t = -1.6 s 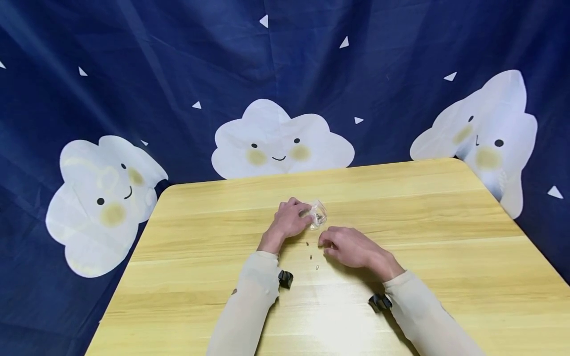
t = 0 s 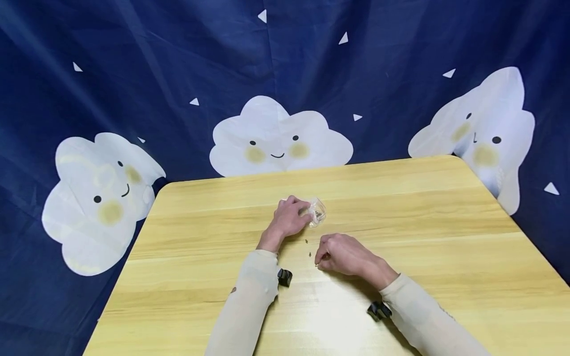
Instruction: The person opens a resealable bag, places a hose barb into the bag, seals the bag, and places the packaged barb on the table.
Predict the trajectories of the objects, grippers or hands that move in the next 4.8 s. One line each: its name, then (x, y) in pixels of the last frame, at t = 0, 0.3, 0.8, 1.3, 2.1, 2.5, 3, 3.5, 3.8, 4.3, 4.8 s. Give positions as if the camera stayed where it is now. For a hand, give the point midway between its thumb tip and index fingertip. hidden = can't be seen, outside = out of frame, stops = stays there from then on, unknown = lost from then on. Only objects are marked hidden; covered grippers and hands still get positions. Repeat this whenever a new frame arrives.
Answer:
small metal hose barb: (317, 265) (316, 266) (316, 262) (319, 245) (326, 214) (325, 213) hidden hidden hidden hidden hidden
right hand: (316, 268) (315, 268) (318, 268) (319, 249) (327, 217) (325, 212) (322, 212) (321, 211) (323, 213) (326, 220) (322, 229)

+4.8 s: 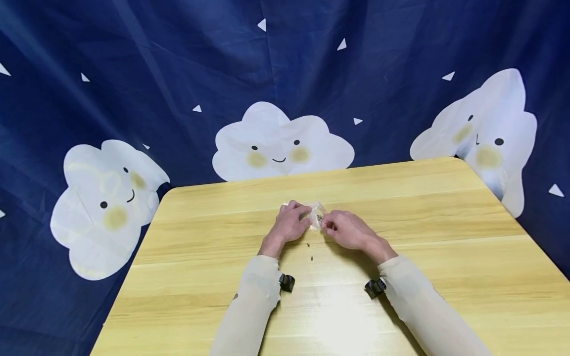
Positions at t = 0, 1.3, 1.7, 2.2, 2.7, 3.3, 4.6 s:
small metal hose barb: (312, 258) (312, 258) (312, 259) (313, 259) (316, 246) (325, 219) hidden
right hand: (323, 232) (313, 262) (311, 263) (314, 264) (316, 247) (327, 221) (322, 214)

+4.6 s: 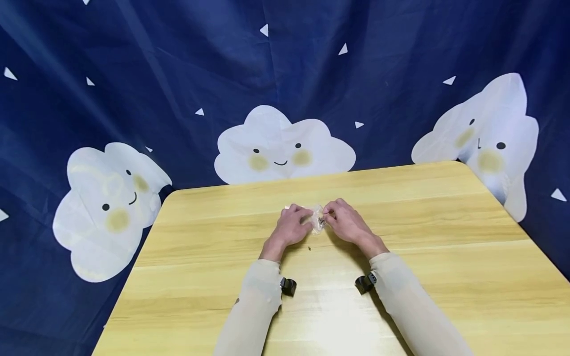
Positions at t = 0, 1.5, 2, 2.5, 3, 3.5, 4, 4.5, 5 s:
small metal hose barb: (309, 248) (309, 248) (310, 248) (308, 246) (313, 247) (315, 247) (317, 243) (323, 223) (324, 214)
right hand: (323, 216) (311, 249) (309, 250) (308, 249) (313, 251) (317, 250) (317, 246) (323, 227) (324, 217)

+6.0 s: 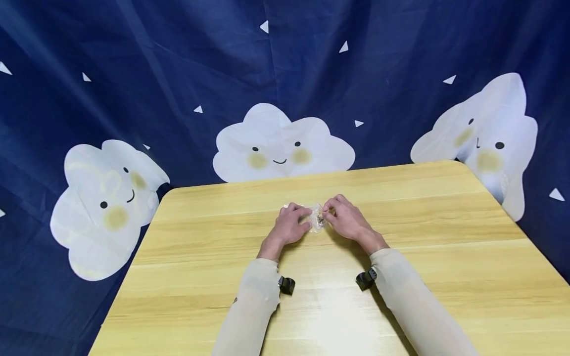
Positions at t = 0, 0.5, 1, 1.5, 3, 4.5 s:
left hand: (311, 217) (311, 216) (312, 214) (307, 210) (299, 226) (308, 218)
right hand: (323, 214) (326, 215) (328, 214) (329, 214) (330, 221) (339, 209)

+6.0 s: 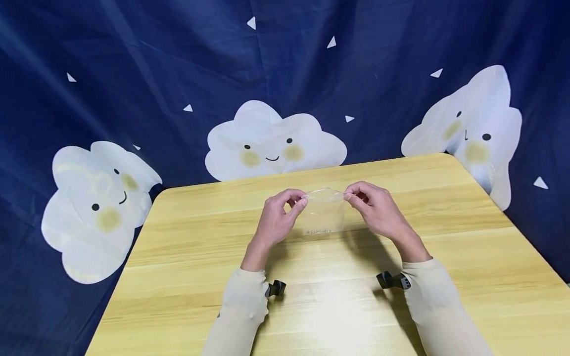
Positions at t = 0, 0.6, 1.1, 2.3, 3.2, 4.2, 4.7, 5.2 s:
right hand: (345, 197) (350, 195) (324, 221) (340, 200) (346, 204) (339, 202) (336, 202) (331, 204)

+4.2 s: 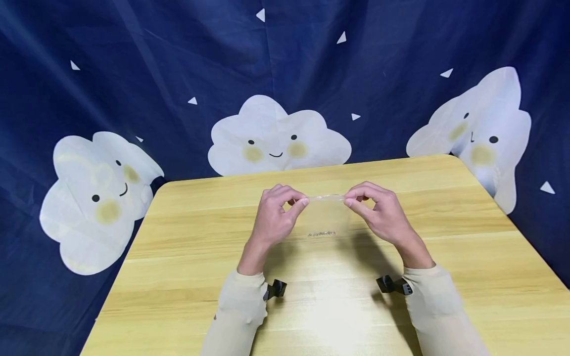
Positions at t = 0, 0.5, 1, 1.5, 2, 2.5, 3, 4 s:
left hand: (307, 202) (307, 202) (308, 203) (311, 205) (315, 206) (317, 208) (319, 208) (308, 204)
right hand: (345, 201) (342, 201) (337, 203) (335, 204) (333, 206) (330, 208) (328, 209) (339, 204)

